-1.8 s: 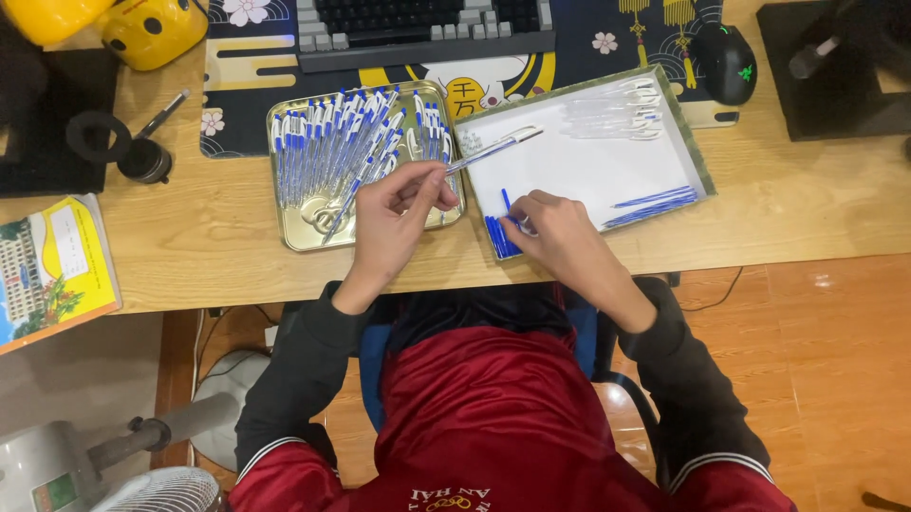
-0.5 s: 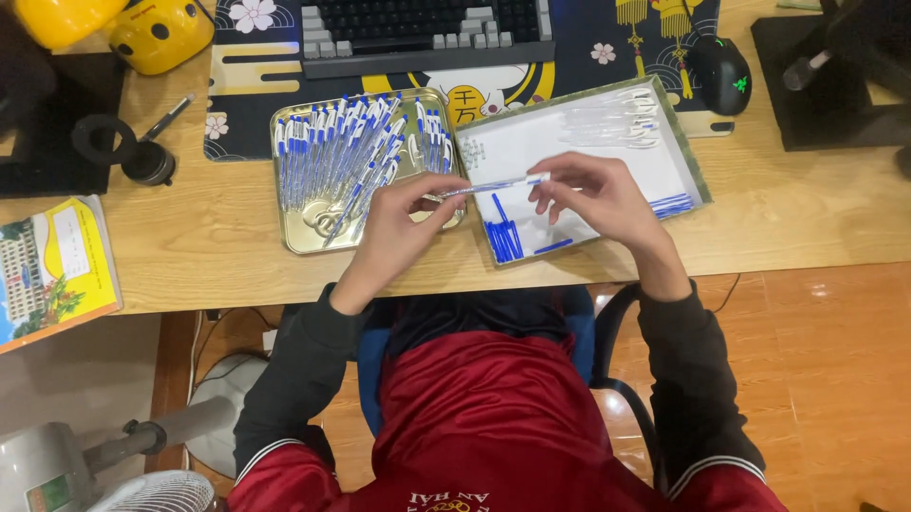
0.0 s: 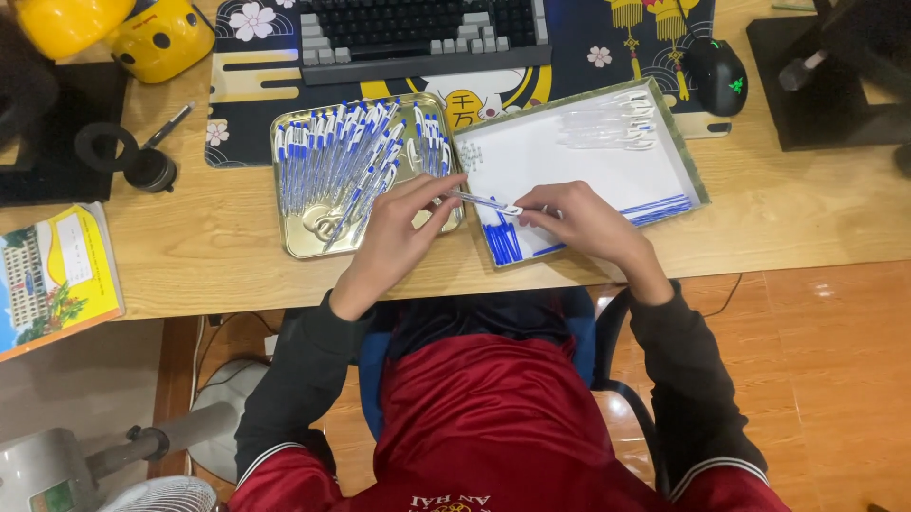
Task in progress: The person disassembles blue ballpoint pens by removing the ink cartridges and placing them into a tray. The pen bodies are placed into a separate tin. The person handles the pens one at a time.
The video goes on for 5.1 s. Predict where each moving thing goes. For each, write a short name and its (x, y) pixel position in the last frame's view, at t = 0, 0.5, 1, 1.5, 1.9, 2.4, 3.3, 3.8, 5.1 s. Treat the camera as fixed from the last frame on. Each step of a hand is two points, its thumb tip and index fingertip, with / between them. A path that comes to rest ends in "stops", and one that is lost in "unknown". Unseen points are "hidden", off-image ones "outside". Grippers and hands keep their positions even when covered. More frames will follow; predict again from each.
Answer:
clear pen barrel with white clip: (477, 201) (472, 178) (458, 162) (434, 151) (427, 148) (430, 150) (440, 156) (444, 157) (451, 164)
thin blue ink cartridge: hidden (523, 181) (540, 160) (531, 152) (517, 148) (574, 207) (574, 207) hidden hidden
left hand: (452, 203)/(469, 180) (435, 184)/(446, 164) (426, 175)/(433, 155) (406, 164)/(412, 146) (402, 162)/(409, 144) (406, 163)/(412, 146) (415, 168)/(421, 151) (418, 168)/(424, 151) (423, 172)/(431, 157)
right hand: (522, 215)/(511, 213) (560, 188)/(547, 181) (581, 168)/(566, 162) (566, 163)/(557, 155) (549, 154)/(543, 145) (669, 144)/(647, 140) (607, 202)/(612, 190) (515, 189)/(506, 164) (495, 181)/(496, 135)

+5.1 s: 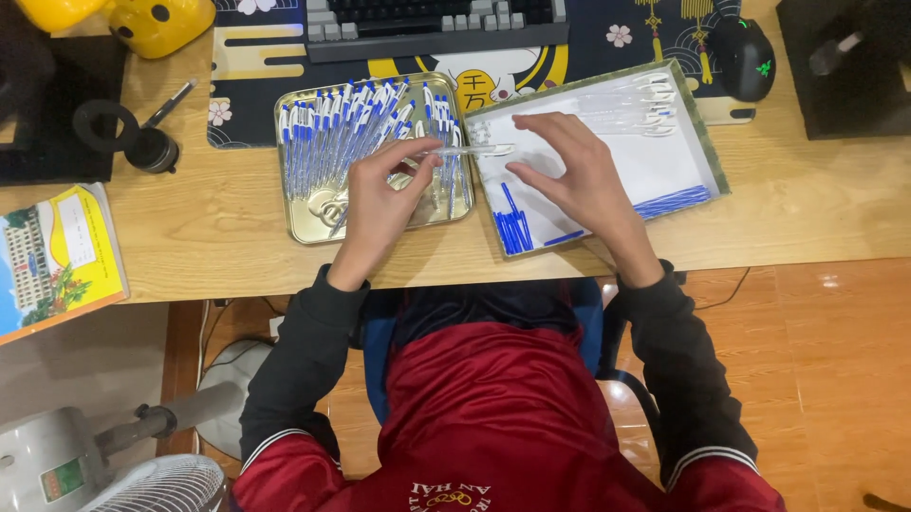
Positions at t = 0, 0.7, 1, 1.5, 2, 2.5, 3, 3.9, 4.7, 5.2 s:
clear pen barrel with white clip: (464, 151) (610, 111) (622, 113) hidden hidden hidden hidden hidden hidden hidden
empty clear pen barrel: hidden (422, 150) (422, 150) (421, 159) (421, 163) (481, 141) (517, 190) (644, 89) (629, 97) hidden
blue and white ballpoint pen: hidden hidden hidden hidden hidden hidden hidden (385, 173) (391, 166) (425, 165)
left hand: (435, 158)/(444, 143) (431, 164)/(433, 148) (442, 182)/(429, 156) (415, 194)/(415, 161) (421, 184)/(412, 204) (458, 182)/(463, 173) (494, 212)/(496, 196) (430, 178)/(428, 161) (390, 172)/(381, 165) (446, 164)/(440, 149)
right hand: (509, 169)/(512, 120) (623, 112)/(622, 97) (653, 115)/(649, 102) (651, 105)/(645, 101) (653, 110)/(645, 111) (610, 140)/(597, 125) (559, 181)/(552, 172) (671, 103)/(670, 90) (661, 97)/(647, 94) (583, 146)/(572, 141)

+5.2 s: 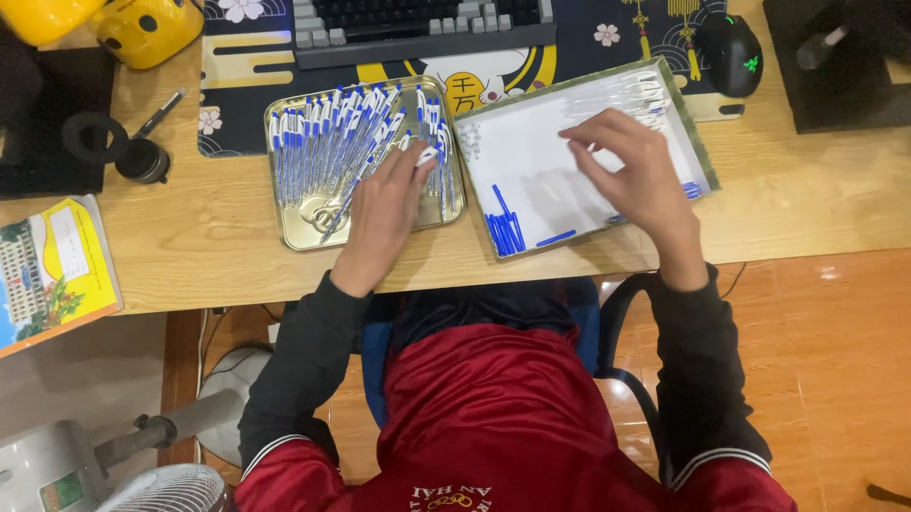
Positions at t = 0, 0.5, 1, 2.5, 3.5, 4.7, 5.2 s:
blue and white ballpoint pen: (413, 168) (493, 207) (481, 185) (483, 194) (491, 200) (463, 198) (463, 202)
blue pen plunger: hidden hidden hidden hidden hidden (536, 226) (516, 231)
left hand: (434, 166)/(428, 151) (485, 218)/(508, 174) (472, 205)/(481, 190) (480, 221)/(487, 205) (470, 211)/(490, 215) (447, 192)/(462, 222) (449, 195)/(465, 223)
right hand: (569, 146)/(559, 140) (522, 207)/(507, 197) (539, 186)/(532, 187) (470, 254)/(487, 261) (539, 172)/(527, 177) (544, 210)/(533, 213) (525, 222)/(502, 207)

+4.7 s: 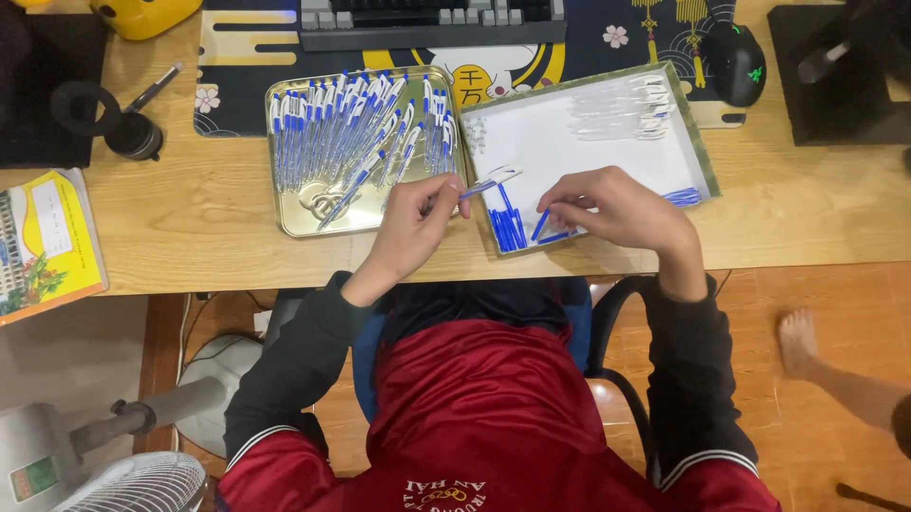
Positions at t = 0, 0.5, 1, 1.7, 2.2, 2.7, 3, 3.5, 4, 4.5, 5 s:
blue and white ballpoint pen: (473, 191) (472, 195) (479, 193) (477, 192) (479, 194) (482, 180) (461, 162) (442, 149) (431, 147) (437, 142) (472, 163)
thin blue ink cartridge: hidden hidden hidden hidden hidden hidden (521, 154) (524, 141) (524, 145) (636, 183) (651, 193)
blue pen plunger: (541, 223) (520, 227) (514, 229) (518, 231) (516, 226) (516, 226) (516, 226) (516, 226) hidden hidden hidden
left hand: (454, 184)/(469, 215) (457, 187)/(471, 216) (458, 188)/(472, 217) (458, 187)/(475, 216) (479, 200)/(485, 190) (468, 188)/(476, 177) (449, 169)/(456, 162) (435, 154)/(440, 150) (431, 151)/(432, 145) (430, 151)/(433, 139) (462, 172)/(467, 159)
right hand: (551, 207)/(539, 209) (530, 218)/(507, 203) (508, 213)/(510, 204) (507, 210)/(501, 203) (524, 197)/(508, 181) (533, 187)/(524, 174) (553, 159)/(543, 146) (558, 155)/(551, 140) (554, 157)/(550, 144) (683, 177)/(677, 169) (635, 165)/(634, 131)

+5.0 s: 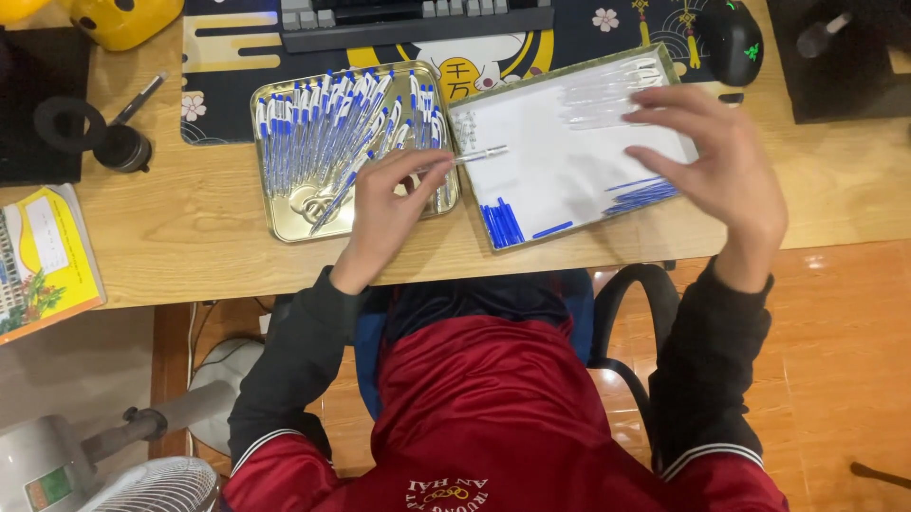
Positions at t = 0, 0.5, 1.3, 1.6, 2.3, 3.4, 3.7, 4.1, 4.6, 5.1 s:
blue and white ballpoint pen: (460, 159) (515, 174) (614, 111) (611, 110) hidden hidden hidden hidden hidden hidden
blue and white ballpoint pen: (340, 193) (340, 193) (373, 130) (381, 122) (473, 244) (530, 188) (515, 173) (516, 178) (516, 184) (548, 185)
left hand: (449, 170)/(453, 157) (451, 176)/(460, 165) (380, 153)/(380, 138) (391, 135)/(390, 121) (477, 210)/(469, 171) (497, 244)/(500, 221) (487, 235)/(493, 212) (489, 238)/(496, 217) (497, 241)/(503, 226) (490, 215)/(508, 204)
right hand: (626, 154)/(623, 119) (545, 163)/(538, 154) (650, 105)/(652, 88) (649, 92)/(650, 67) (478, 263)/(468, 253) (512, 226)/(520, 241) (527, 229)/(532, 244) (519, 235)/(523, 247) (512, 235)/(517, 241) (598, 166)/(584, 147)

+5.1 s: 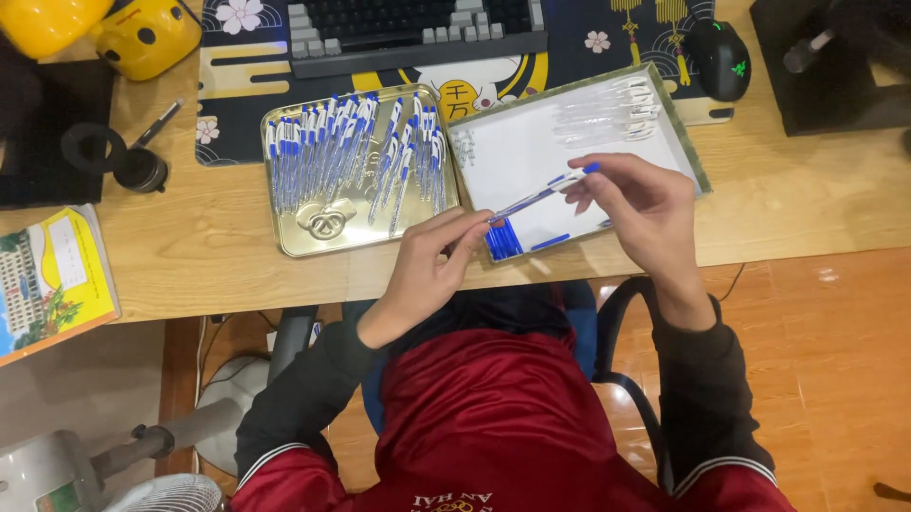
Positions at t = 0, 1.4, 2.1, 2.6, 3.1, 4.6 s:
blue and white ballpoint pen: (538, 195) (497, 168) (501, 170) (500, 194) (491, 206) (456, 159)
blue pen plunger: (587, 169) (507, 230) (510, 232) stops
left hand: (485, 225)/(502, 215) (449, 201)/(478, 217) (457, 203)/(485, 211) (460, 209)/(477, 204) (458, 210)/(469, 199) (432, 174)/(438, 164)
right hand: (586, 177)/(572, 159) (516, 242)/(501, 239) (498, 232)/(486, 214) (562, 184)/(554, 127) (537, 217)/(524, 202) (536, 200)/(530, 186)

